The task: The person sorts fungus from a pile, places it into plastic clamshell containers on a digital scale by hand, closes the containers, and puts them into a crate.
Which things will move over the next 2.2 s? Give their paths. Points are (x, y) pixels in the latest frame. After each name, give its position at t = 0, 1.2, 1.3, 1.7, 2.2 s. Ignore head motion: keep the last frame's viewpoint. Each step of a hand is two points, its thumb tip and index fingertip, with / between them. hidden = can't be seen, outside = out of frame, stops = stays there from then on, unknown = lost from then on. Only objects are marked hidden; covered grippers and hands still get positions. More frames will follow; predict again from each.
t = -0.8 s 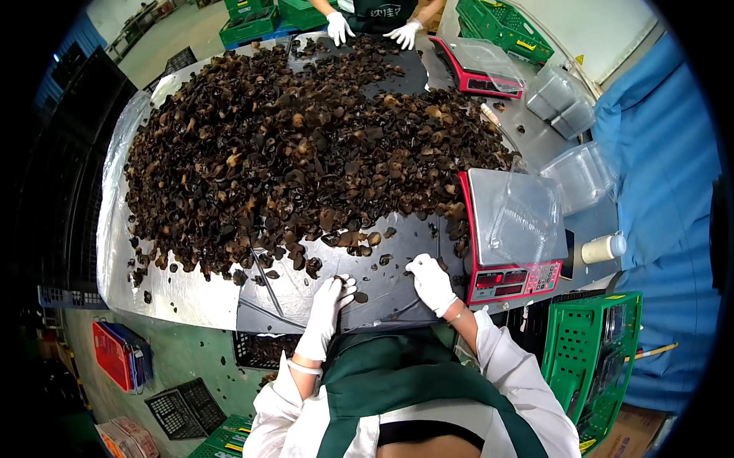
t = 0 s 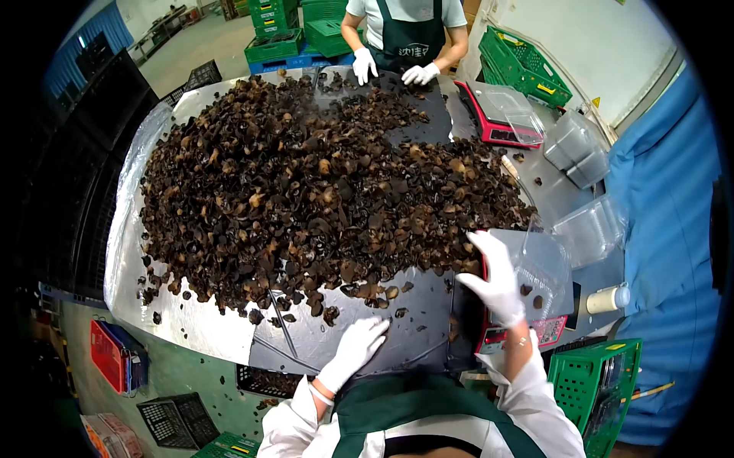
handful of dark fungus pieces: hidden (389, 306) (388, 315) (387, 336) (393, 339)
left hand: (383, 340)/(386, 324) (376, 316)/(369, 295) (382, 329)/(380, 309) (354, 363)/(335, 338) (371, 348)/(365, 324)
right hand: (459, 280)/(472, 238) (401, 306)/(402, 274) (394, 320)/(392, 292) (426, 346)/(429, 319) (409, 325)/(406, 299)

